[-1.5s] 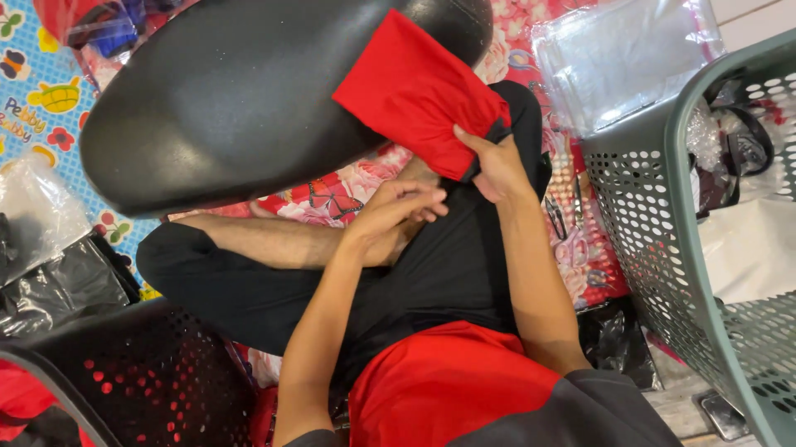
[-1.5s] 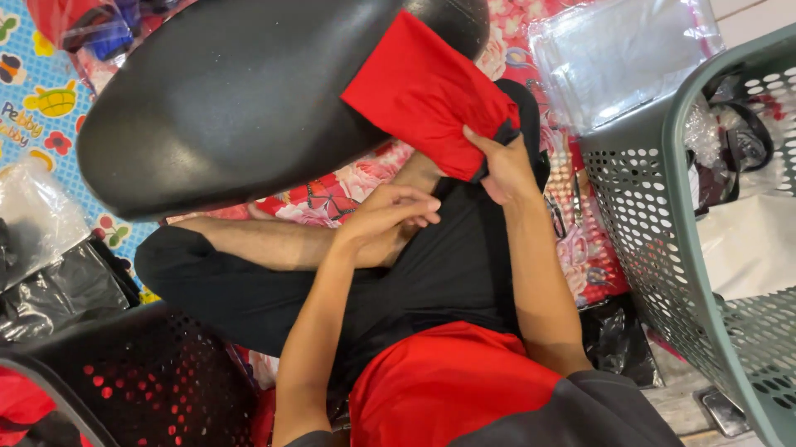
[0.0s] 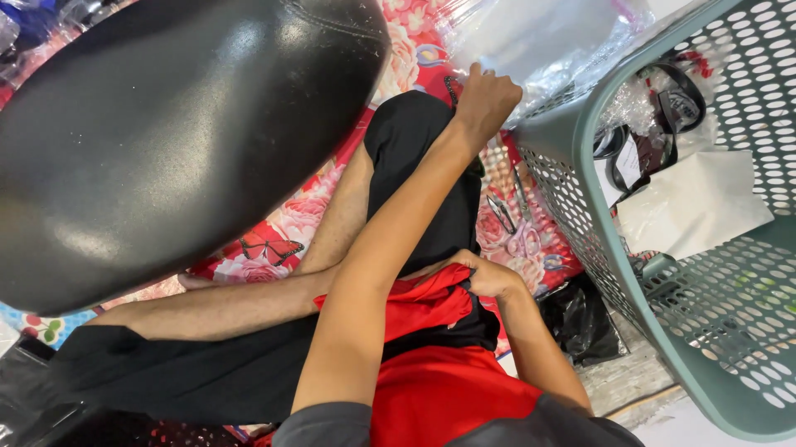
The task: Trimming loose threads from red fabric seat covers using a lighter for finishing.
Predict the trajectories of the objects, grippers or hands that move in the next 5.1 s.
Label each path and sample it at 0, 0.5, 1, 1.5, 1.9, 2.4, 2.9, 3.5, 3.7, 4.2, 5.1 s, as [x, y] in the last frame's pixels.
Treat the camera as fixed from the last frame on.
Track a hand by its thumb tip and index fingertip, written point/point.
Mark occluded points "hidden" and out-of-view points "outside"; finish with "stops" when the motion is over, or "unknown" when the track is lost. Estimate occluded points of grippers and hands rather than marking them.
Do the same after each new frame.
red fabric seat cover: [420, 302] [417, 297] [408, 298] [422, 279] [430, 273] [432, 266] [436, 261] [356, 174] [322, 181] [314, 181] [283, 157]
clear plastic bag: [547, 50] [549, 55] [204, 207] [97, 224] [56, 207] [37, 177] outside outside outside outside outside
left hand: [500, 90]/[501, 101] [515, 58]/[518, 19] [204, 58]/[200, 59] [48, 167]/[50, 154] [35, 160]/[34, 166] [17, 171]/outside [206, 152]/[130, 118] [149, 178]/[133, 168] [158, 216]/[119, 197] [161, 215]/[150, 207] [159, 231]/[111, 211]
right hand: [451, 289]/[435, 286] [447, 282]/[427, 276] [454, 281]/[431, 266] [469, 264]/[445, 256] [471, 256]/[449, 248] [472, 235]/[459, 223] [478, 218]/[472, 206] [416, 200]/[408, 184] [383, 198]/[377, 183] [374, 199]/[367, 182] [349, 178]/[340, 166]

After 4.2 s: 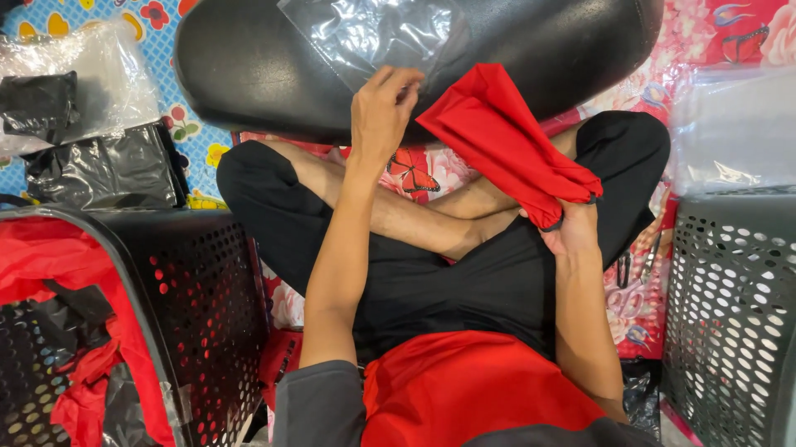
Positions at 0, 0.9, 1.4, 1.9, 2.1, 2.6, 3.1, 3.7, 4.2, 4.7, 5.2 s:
red fabric seat cover: [510, 143] [489, 111] [483, 117] [482, 120] [482, 119] [479, 127] [486, 122] [476, 106] [458, 82] [436, 69] [445, 51]
clear plastic bag: [376, 35] [368, 40] [375, 41] [371, 43] [368, 42] [380, 40] [388, 43] [412, 58] [418, 66] [419, 67] [443, 55]
left hand: [414, 90]/[419, 78] [402, 101]/[412, 60] [413, 100]/[417, 64] [420, 82]/[424, 77] [423, 81]/[420, 70] [431, 92]/[457, 59] [447, 104]/[467, 85] [469, 119]/[489, 106] [484, 128]/[505, 112] [486, 119]/[494, 94] [505, 126]/[502, 116]
right hand: [557, 183]/[552, 168] [535, 157]/[528, 145] [522, 154]/[517, 139] [515, 159]/[511, 147] [514, 162]/[512, 147] [503, 166]/[505, 148] [509, 161]/[508, 145] [515, 142]/[521, 118] [525, 101]/[519, 103] [505, 85]/[498, 106] [526, 98]/[505, 115]

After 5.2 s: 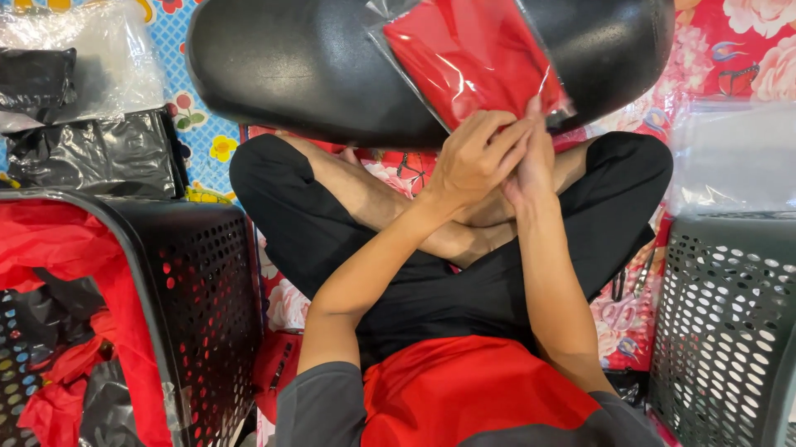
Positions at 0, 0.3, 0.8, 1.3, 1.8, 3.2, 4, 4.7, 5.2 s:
red fabric seat cover: [470, 56] [457, 59] [450, 58] [466, 55] [465, 46] [453, 39] [454, 50] [450, 35] [451, 41]
clear plastic bag: [468, 60] [457, 62] [453, 62] [467, 62] [468, 62] [456, 52] [459, 59] [454, 48] [454, 54]
left hand: [530, 133]/[527, 123] [521, 130]/[519, 126] [509, 153]/[513, 132] [485, 148]/[492, 149] [437, 150]/[432, 160] [449, 121]/[449, 96] [443, 120]/[437, 103] stops
right hand: [540, 108]/[517, 123] [535, 110]/[510, 119] [523, 92]/[507, 103] [531, 85]/[523, 84] [512, 82]/[494, 100] [450, 107]/[454, 72] [426, 75]/[441, 22] [403, 69]/[399, 18] [403, 62]/[405, 7]

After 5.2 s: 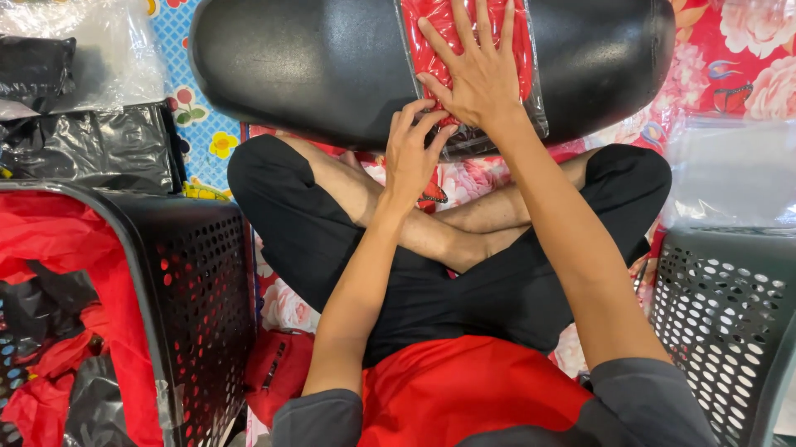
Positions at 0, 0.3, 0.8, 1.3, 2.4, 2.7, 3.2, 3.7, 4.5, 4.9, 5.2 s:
red fabric seat cover: [468, 52] [468, 51] [468, 46] [462, 43] [487, 54] [504, 75] [613, 123] [668, 99] outside outside outside
clear plastic bag: [470, 65] [471, 64] [470, 59] [465, 55] [491, 69] [505, 87] [609, 137] [661, 112] outside outside outside
left hand: [452, 129]/[447, 114] [453, 127]/[448, 110] [454, 130]/[450, 115] [453, 130]/[449, 114] [475, 133]/[465, 134] [492, 148]/[473, 140] [583, 169]/[566, 167] [630, 130]/[608, 131] outside outside outside
right hand: [419, 70]/[423, 15] [419, 64]/[422, 13] [411, 63]/outside [467, 37]/[488, 28] [536, 118]/[538, 129] [546, 144]/[560, 160] [637, 190]/[648, 210] [677, 216]/[668, 211] [594, 225]/[600, 225] stops

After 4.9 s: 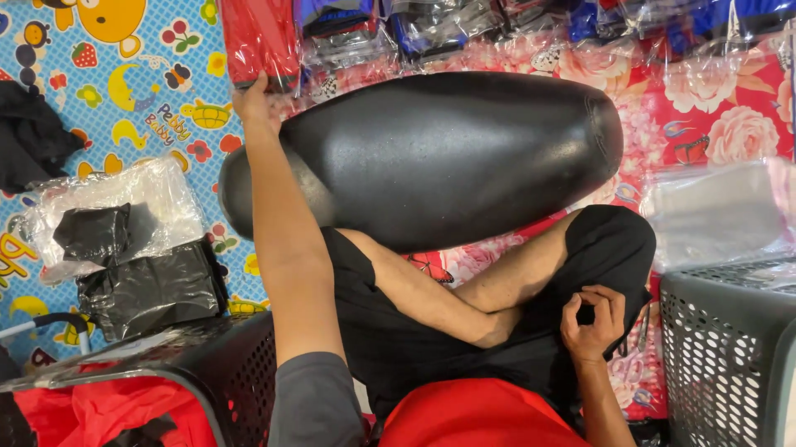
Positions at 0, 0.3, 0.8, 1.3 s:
red fabric seat cover: [261, 35] [261, 29] [266, 17] [266, 17]
left hand: [262, 73]/[249, 74] [266, 60]/[258, 65] [240, 61]/[211, 74] [554, 104]/[551, 98]
right hand: [577, 297]/[579, 297] [578, 297]/[581, 297] [577, 294]/[580, 295] [588, 275]/[592, 277]

